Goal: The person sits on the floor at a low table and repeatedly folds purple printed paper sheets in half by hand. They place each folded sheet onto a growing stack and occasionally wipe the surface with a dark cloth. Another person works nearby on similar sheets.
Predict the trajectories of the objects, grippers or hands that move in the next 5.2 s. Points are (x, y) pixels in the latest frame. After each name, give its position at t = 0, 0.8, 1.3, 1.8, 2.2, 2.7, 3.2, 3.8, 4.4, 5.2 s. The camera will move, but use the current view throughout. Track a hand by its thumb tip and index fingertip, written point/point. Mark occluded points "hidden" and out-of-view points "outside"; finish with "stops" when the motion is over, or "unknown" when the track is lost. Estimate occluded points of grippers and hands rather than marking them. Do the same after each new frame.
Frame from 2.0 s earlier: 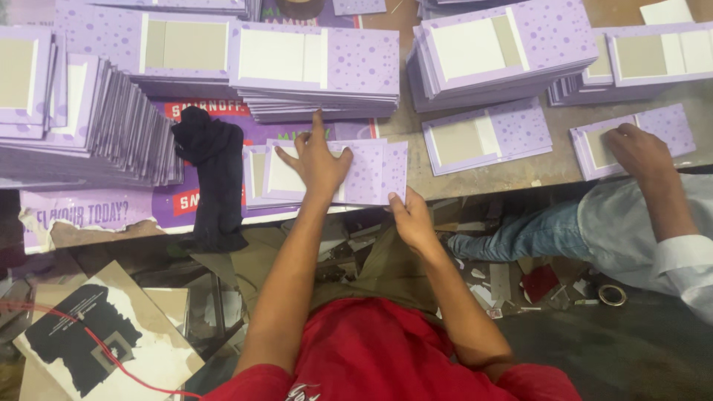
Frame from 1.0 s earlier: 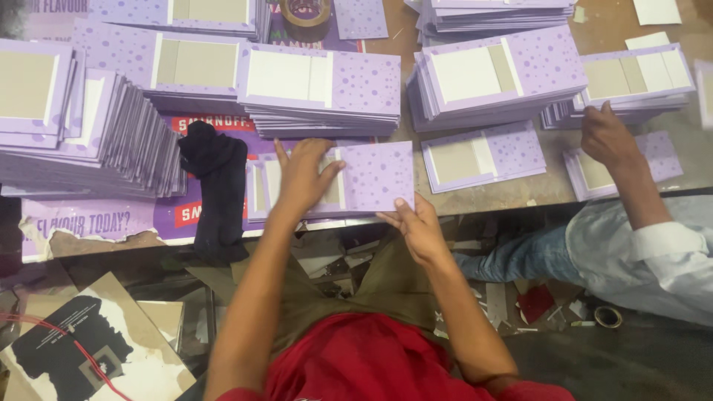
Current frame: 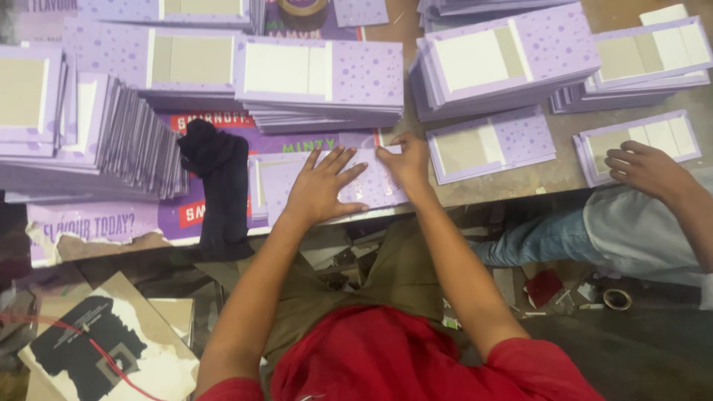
dark cloth: (219, 184) (219, 184) (219, 184) (219, 184) (219, 184) (207, 176) (315, 209) (285, 210) (261, 229) (260, 237)
purple printed sheet: (334, 184) (332, 180) (325, 181) (359, 168) (330, 162) (323, 187) (331, 177) (331, 178) (326, 187) (322, 79)
left hand: (366, 211)/(363, 163) (342, 169)/(329, 147) (330, 168)/(327, 154) (341, 167)/(331, 141) (297, 179)/(264, 146) (218, 197)/(204, 185) (334, 185)/(309, 163) (284, 142)/(265, 119) (235, 185)/(221, 170) (232, 186)/(217, 171)
right hand: (378, 150)/(394, 143) (383, 181)/(392, 167) (356, 197)/(359, 184) (401, 187)/(394, 181) (305, 223)/(299, 190) (323, 203)/(319, 170) (337, 197)/(326, 163) (338, 192)/(330, 168) (356, 181)/(392, 149) (416, 72)/(421, 52)

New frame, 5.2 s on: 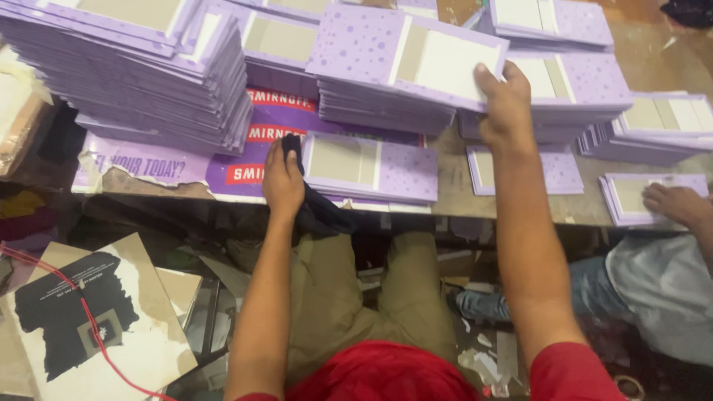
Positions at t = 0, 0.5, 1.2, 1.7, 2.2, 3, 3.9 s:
dark cloth: (309, 198) (307, 188) (275, 201) (385, 283) (412, 288) (459, 184) (461, 139)
purple printed sheet: (407, 58) (390, 55) (399, 67) stops
purple printed sheet: (370, 167) (370, 167) (370, 167) (370, 167) (370, 167) (370, 167) (368, 145)
left hand: (291, 152)/(279, 139) (292, 151)/(277, 136) (226, 198)/(245, 183) (328, 275)/(330, 264) (392, 299)/(397, 268) (402, 191)/(407, 194) (357, 125)/(348, 114)
right hand: (480, 66)/(482, 58) (444, 52)/(447, 50) (342, 265)/(350, 226) (393, 269)/(386, 264) (398, 264)/(383, 246) (455, 168)/(456, 151) (428, 119)/(439, 117)

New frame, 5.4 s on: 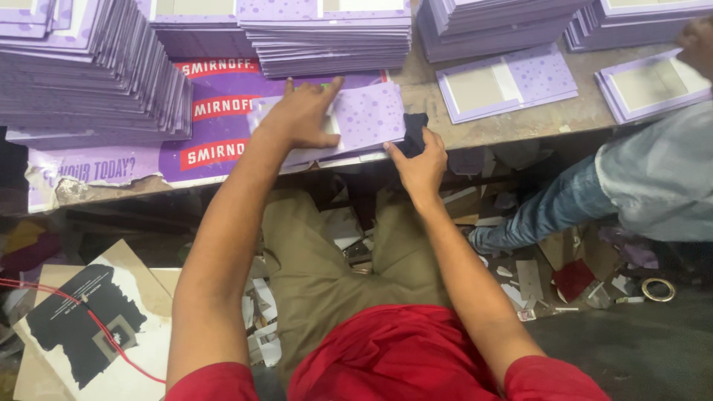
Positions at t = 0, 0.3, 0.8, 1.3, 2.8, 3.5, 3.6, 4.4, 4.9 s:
dark cloth: (412, 134) (412, 133) (415, 135) (419, 137) (410, 149) (401, 151) (402, 151) (412, 149) (412, 141)
purple printed sheet: (329, 125) (327, 125) (328, 125) (329, 125) (334, 152) (329, 150) (330, 150) (331, 135) (320, 138)
left hand: (337, 147)/(338, 75) (341, 163)/(344, 88) (340, 159)/(339, 87) (340, 155)/(340, 90) (361, 171)/(349, 110) (357, 170)/(347, 108) (358, 164)/(349, 109) (335, 97)/(340, 59) (346, 175)/(339, 115)
right hand: (385, 145)/(415, 128) (385, 143)/(420, 127) (388, 143)/(418, 128) (391, 141)/(411, 127) (387, 150)/(413, 129) (385, 145)/(410, 124) (387, 142)/(412, 123) (383, 139)/(432, 140) (391, 137)/(425, 128)

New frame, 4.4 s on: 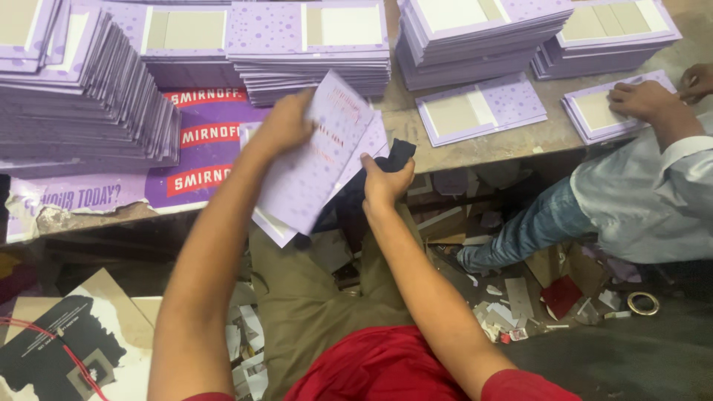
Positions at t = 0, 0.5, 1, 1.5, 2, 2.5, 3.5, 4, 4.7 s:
dark cloth: (388, 163) (389, 156) (346, 143) (366, 114) (393, 129) (391, 121) stops
purple printed sheet: (314, 154) (305, 157) (294, 134) (298, 128) (299, 131) (310, 128) (303, 133) stops
left hand: (317, 120)/(321, 86) (329, 192)/(322, 136) (315, 156)/(285, 100) (315, 159)/(276, 86) (313, 162)/(301, 91) (318, 167)/(317, 101) (319, 165)/(313, 118) stops
right hand: (363, 158)/(410, 158) (371, 156)/(402, 147) (304, 145)/(302, 125) (323, 108)/(327, 87) (393, 111)/(407, 104) (372, 119)/(389, 102) (359, 138)/(380, 105) (348, 113)/(369, 88) (360, 141)/(373, 103)

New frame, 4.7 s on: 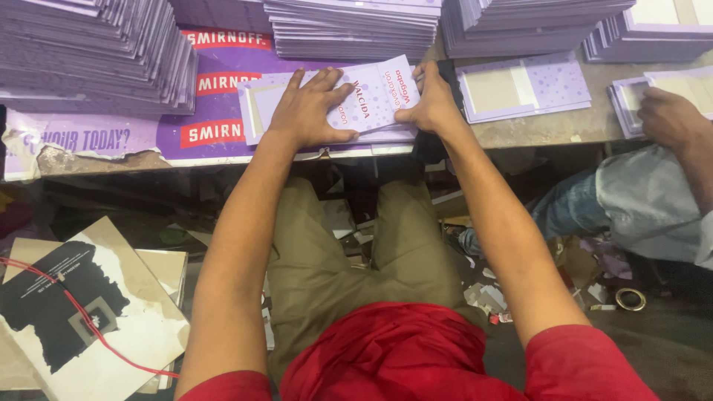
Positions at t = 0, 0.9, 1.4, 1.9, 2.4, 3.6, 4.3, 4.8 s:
purple printed sheet: (334, 102) (336, 103) (331, 105) (337, 104) (328, 103) (323, 111) (321, 94) (358, 78)
left hand: (354, 140)/(348, 86) (354, 139)/(350, 86) (355, 123)/(339, 75) (349, 114)/(338, 81) (346, 117)/(328, 68) (347, 156)/(340, 129) (346, 131)/(337, 92) (352, 142)/(349, 53)
right hand: (397, 118)/(417, 75) (377, 62)/(408, 62) (389, 103)/(403, 84) (392, 82)/(391, 73) (363, 115)/(367, 95) (372, 103)/(379, 86) (313, 143)/(342, 83) (401, 106)/(399, 93)

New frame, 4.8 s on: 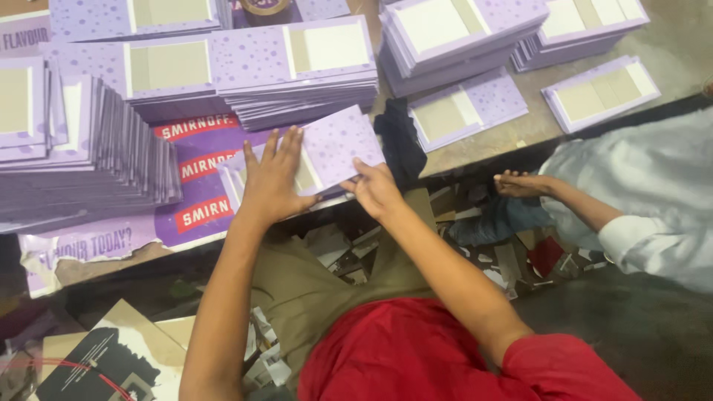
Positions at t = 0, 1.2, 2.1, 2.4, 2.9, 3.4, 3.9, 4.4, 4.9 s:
dark cloth: (400, 141) (400, 141) (401, 142) (311, 151) (400, 139) (396, 131) (386, 159) (385, 162) (392, 162)
purple printed sheet: (310, 158) (309, 33) (289, 36) stops
purple printed sheet: hidden (306, 150) (292, 161) (293, 161) (290, 161) (289, 162) (288, 167) (282, 165) (286, 153)
left hand: (318, 205)/(299, 134) (295, 97)/(311, 31) (310, 178)/(276, 132) (297, 181)/(265, 127) (302, 188)/(269, 133) (296, 193)/(275, 139) (314, 192)/(288, 133) (317, 188)/(304, 117) (323, 198)/(319, 160)
right hand: (355, 161)/(351, 146) (361, 55)/(366, 50) (401, 137)/(411, 114) (293, 163)/(296, 150) (397, 140)/(403, 133) (366, 151)/(370, 134) (347, 154)/(357, 155) (355, 150)/(357, 150) (391, 167)/(399, 142)

